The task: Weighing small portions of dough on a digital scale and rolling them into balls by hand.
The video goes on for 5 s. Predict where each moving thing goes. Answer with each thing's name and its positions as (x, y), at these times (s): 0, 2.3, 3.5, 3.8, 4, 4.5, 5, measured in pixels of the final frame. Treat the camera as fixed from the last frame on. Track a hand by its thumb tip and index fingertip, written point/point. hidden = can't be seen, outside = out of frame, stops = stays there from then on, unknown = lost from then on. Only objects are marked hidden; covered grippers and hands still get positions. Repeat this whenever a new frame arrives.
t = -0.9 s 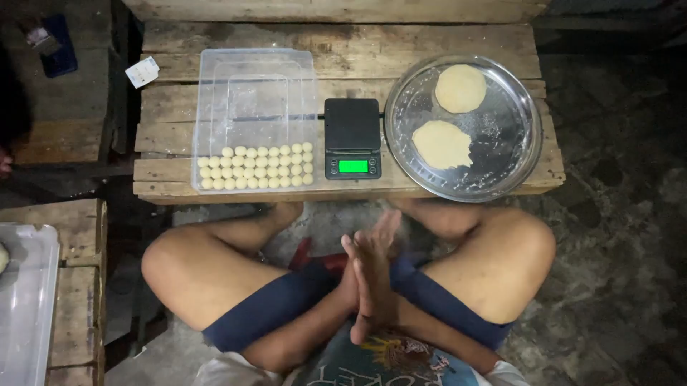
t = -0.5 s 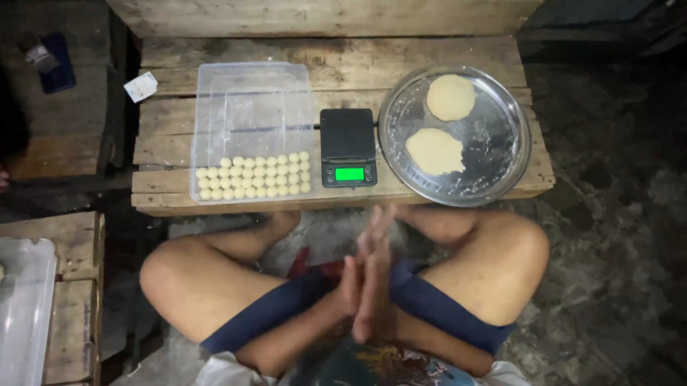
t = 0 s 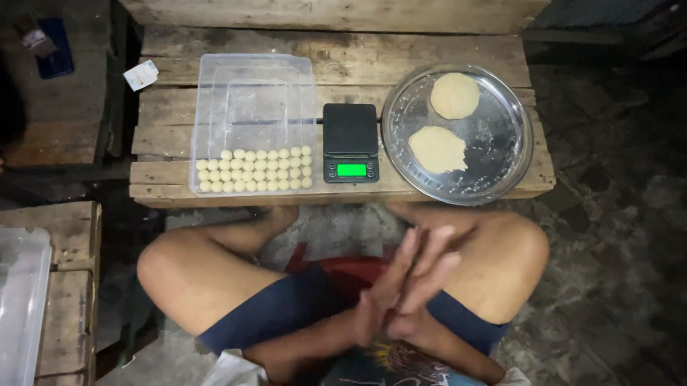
small dough ball: hidden hidden hidden hidden hidden (328, 241) (176, 163)
left hand: (386, 299)/(428, 237) (358, 234)/(388, 221) (376, 241)/(388, 225) (385, 251)/(404, 240) (365, 247)/(379, 239) (325, 232)/(332, 227) (183, 156)/(182, 161)
right hand: (404, 351)/(414, 269) (376, 250)/(401, 224) (393, 246)/(390, 221) (356, 234)/(376, 211) (362, 269)/(378, 219) (373, 262)/(383, 208) (374, 235)/(384, 201)

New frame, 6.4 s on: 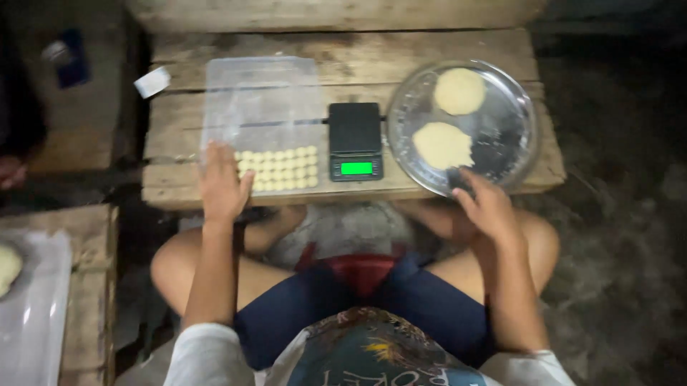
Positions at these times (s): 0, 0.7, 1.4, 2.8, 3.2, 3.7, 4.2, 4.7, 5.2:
small dough portion: hidden hidden (472, 139) (420, 182) (380, 174) (354, 120) (352, 131) stops
left hand: (255, 171)/(228, 144) (449, 178)/(462, 141) (469, 175)/(466, 133) (416, 181)/(415, 181) (376, 172)/(371, 176) (359, 125)/(357, 115) (388, 270)/(390, 266) (375, 259)/(375, 259) (375, 257)/(375, 258)
right hand: (455, 189)/(462, 169) (460, 134)/(472, 127) (468, 138)/(476, 130) (448, 193)/(447, 156) (441, 185)/(457, 149) (437, 178)/(455, 151) (452, 169)/(459, 152) (438, 172)/(440, 159) (466, 156)/(479, 142)

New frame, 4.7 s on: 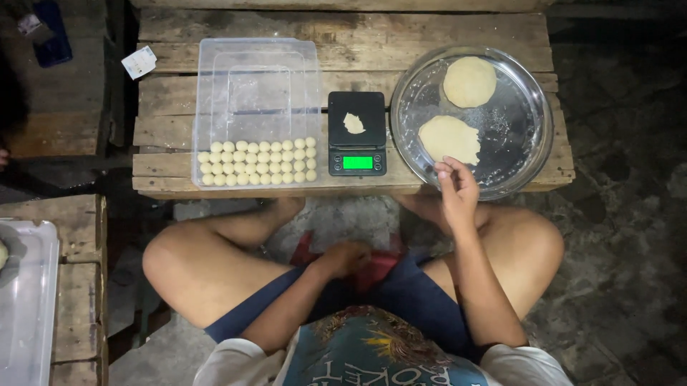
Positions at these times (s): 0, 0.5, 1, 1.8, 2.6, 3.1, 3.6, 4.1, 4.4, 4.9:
left hand: (372, 258)/(372, 257) (372, 256)/(372, 257) (372, 249)/(371, 252) (370, 252)/(369, 251) (369, 256)/(366, 251) (367, 256)/(362, 254) (368, 260)/(365, 253) (366, 254)/(363, 250) (355, 145)/(341, 132) (352, 121)/(348, 122)
right hand: (442, 172)/(445, 158) (473, 156)/(487, 141) (472, 130)/(478, 121) (483, 136)/(480, 134) (479, 127)/(479, 122) (376, 119)/(372, 119) (402, 124)/(403, 118) (481, 192)/(493, 176) (464, 192)/(472, 173) (455, 196)/(462, 178)

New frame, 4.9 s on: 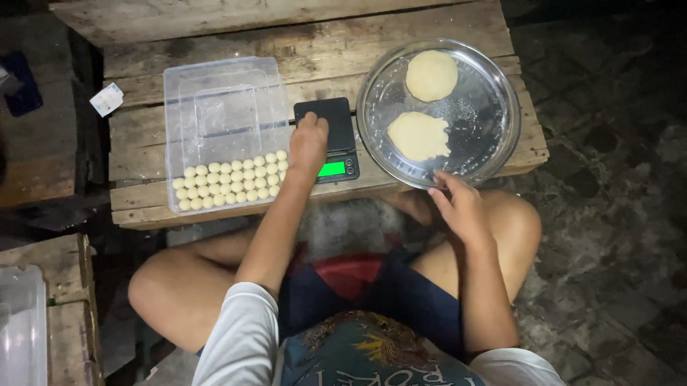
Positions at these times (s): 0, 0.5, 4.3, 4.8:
left hand: (323, 130)/(319, 131) (385, 232)/(394, 235) (361, 264)/(367, 234) (367, 250)/(361, 218)
right hand: (431, 190)/(435, 172) (385, 217)/(375, 203) (362, 272)/(387, 243) (345, 265)/(358, 224)

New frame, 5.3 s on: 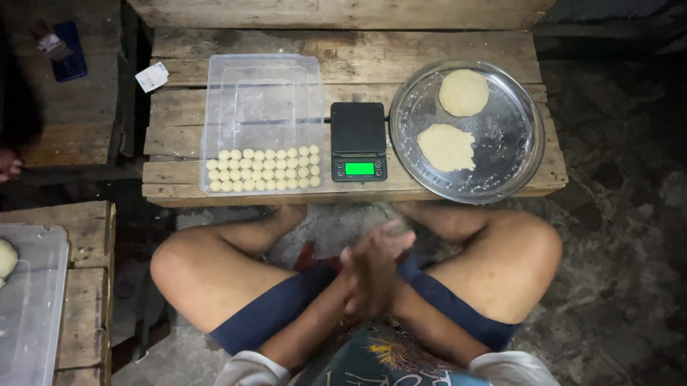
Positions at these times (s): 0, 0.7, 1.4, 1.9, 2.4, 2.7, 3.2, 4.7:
small dough portion: hidden hidden hidden hidden hidden (196, 157) (213, 154) (216, 155)
left hand: (406, 231)/(379, 237) (363, 229)/(382, 209) (361, 227)/(377, 210) (356, 246)/(365, 230) (296, 211)/(294, 206) (207, 154)/(200, 160) (216, 150)/(213, 147) (439, 230)/(451, 202)
right hand: (379, 254)/(415, 213) (376, 249)/(398, 213) (358, 292)/(370, 237) (351, 304)/(348, 242) (369, 262)/(379, 212) (367, 258)/(375, 211) (364, 251)/(369, 209) (470, 164)/(485, 154)

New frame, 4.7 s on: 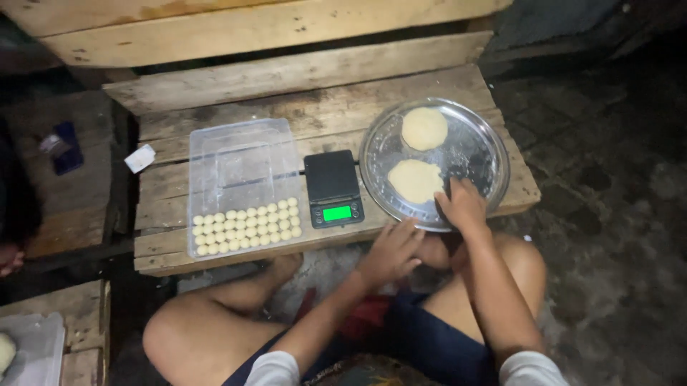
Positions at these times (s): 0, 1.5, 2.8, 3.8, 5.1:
small dough portion: hidden hidden (448, 192) (429, 193) (329, 173)
left hand: (418, 261)/(424, 233) (429, 219)/(434, 185) (432, 218)/(437, 184) (422, 200)/(418, 190) (334, 263)/(330, 266)
right hand: (439, 193)/(452, 182) (436, 194)/(437, 193) (442, 185)/(444, 181) (449, 192)/(455, 174) (410, 199)/(422, 180)

